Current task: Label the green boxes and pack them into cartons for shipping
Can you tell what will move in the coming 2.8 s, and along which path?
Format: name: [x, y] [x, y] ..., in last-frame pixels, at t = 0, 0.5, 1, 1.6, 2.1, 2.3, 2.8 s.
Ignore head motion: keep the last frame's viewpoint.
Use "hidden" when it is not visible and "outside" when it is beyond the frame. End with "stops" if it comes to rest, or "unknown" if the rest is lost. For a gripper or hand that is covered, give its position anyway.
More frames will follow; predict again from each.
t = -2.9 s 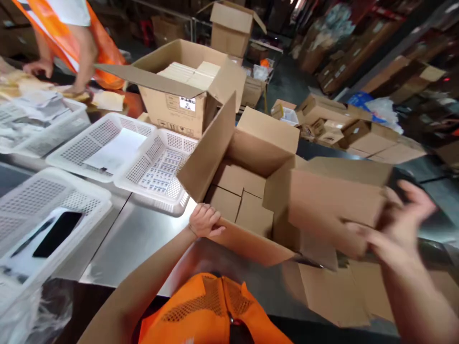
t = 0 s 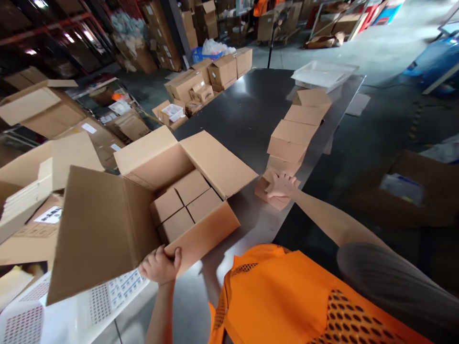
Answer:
small brown cardboard box: hidden hidden [169, 151] [145, 185] [148, 185] [152, 187] [155, 187]
large open cardboard carton: [176, 205] [176, 200] [178, 205] [172, 200] [176, 195] stops

